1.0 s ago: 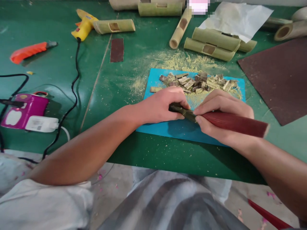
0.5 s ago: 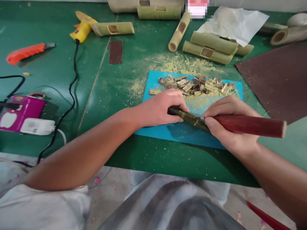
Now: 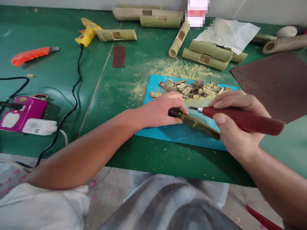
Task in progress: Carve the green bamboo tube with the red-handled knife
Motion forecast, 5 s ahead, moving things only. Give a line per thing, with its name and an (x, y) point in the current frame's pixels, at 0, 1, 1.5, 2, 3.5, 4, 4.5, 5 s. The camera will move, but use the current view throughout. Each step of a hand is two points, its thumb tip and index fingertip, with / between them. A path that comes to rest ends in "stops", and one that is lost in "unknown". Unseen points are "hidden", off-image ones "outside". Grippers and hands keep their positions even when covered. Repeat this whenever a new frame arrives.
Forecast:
red-handled carving knife: (237, 119) (223, 123) (235, 128) hidden hidden (227, 122) (224, 120) (223, 120)
right hand: (186, 118)/(191, 113) (178, 119)/(179, 122) (189, 118)/(189, 125) unknown

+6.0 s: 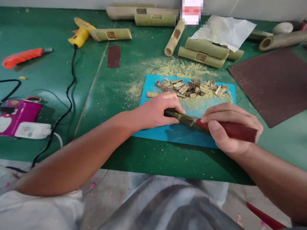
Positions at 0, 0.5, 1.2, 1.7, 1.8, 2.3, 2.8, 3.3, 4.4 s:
red-handled carving knife: (225, 130) (239, 122) (221, 118) (223, 121) (222, 124) (232, 125) (233, 121) (228, 106) (239, 120)
right hand: (182, 122)/(178, 128) (191, 116)/(185, 115) (172, 116)/(172, 117) (175, 115)/(175, 122) (176, 116)/(176, 125) (190, 115)/(186, 124) (189, 111)/(186, 122) (188, 94)/(187, 108) (191, 110)/(188, 120)

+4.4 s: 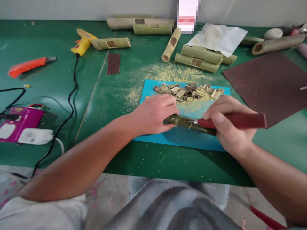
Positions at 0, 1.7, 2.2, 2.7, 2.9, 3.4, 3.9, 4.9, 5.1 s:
red-handled carving knife: (228, 121) (240, 155) (248, 108) (204, 132) (199, 130) (144, 89) (154, 108) (149, 115) (149, 114)
dark green bamboo tube: (190, 125) (197, 120) (193, 117) (193, 106) (193, 105) (181, 111) (175, 119) (177, 122) (177, 122)
left hand: (152, 121)/(153, 117) (148, 120)/(149, 120) (158, 122)/(155, 114) (164, 120)/(169, 110) (162, 122)/(172, 112) (143, 92)/(133, 88) (153, 108)/(149, 105) (155, 117)/(151, 124) (156, 117)/(153, 124)
right hand: (185, 113)/(183, 122) (211, 142)/(202, 142) (195, 111)/(194, 109) (162, 132)/(167, 124) (159, 146)/(173, 115) (163, 115)/(167, 111) (158, 123)/(159, 120) stops

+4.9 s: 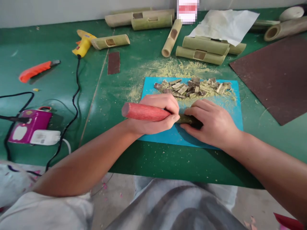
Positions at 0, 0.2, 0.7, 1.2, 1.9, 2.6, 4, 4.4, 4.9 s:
red-handled carving knife: (151, 114) (151, 112) (157, 117) (155, 115) (159, 96) (163, 92) (160, 105) (153, 101) (149, 86)
dark green bamboo tube: (181, 119) (181, 120) (184, 120) (182, 120) (177, 119) (176, 120) (182, 116) (175, 116) (172, 113)
left hand: (157, 115)/(153, 123) (159, 115)/(156, 123) (160, 118)/(155, 125) (159, 116)/(154, 124) (162, 109)/(155, 113) (165, 105)/(156, 110) (163, 103)/(153, 110) (157, 96)/(147, 108) (151, 85)/(142, 107)
right hand: (160, 123)/(162, 118) (160, 122)/(161, 119) (160, 123)/(165, 122) (160, 124)/(165, 123) (160, 122)/(165, 122) (160, 124)/(165, 124) (157, 119)/(163, 122) (153, 119)/(158, 121) (153, 119)/(159, 120)

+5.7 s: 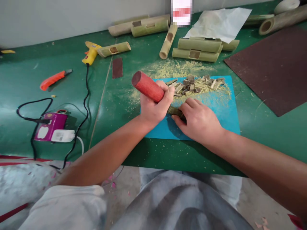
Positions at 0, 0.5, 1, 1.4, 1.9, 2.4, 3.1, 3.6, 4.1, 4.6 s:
red-handled carving knife: (152, 90) (151, 94) (150, 92) (149, 93) (155, 87) (152, 86) (149, 89) (155, 85) (150, 86) (150, 86)
left hand: (154, 88)/(148, 102) (154, 91)/(148, 103) (152, 90)/(147, 103) (151, 90)/(147, 103) (154, 91)/(144, 106) (157, 84)/(149, 100) (154, 85)/(147, 101) (156, 85)/(142, 105) (157, 79)/(148, 100) (154, 82)/(149, 100)

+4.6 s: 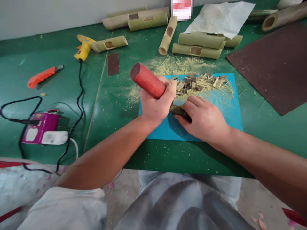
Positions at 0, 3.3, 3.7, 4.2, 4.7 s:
red-handled carving knife: (151, 84) (139, 77) (140, 78) (145, 81) (152, 87)
left hand: (156, 79)/(150, 98) (152, 77)/(141, 92) (148, 81)/(139, 92) (153, 78)/(147, 96) (158, 85)/(150, 101)
right hand: (156, 115)/(159, 115) (125, 123)/(146, 135) (148, 101)/(160, 111) (159, 117)/(162, 113) (160, 114)/(163, 115)

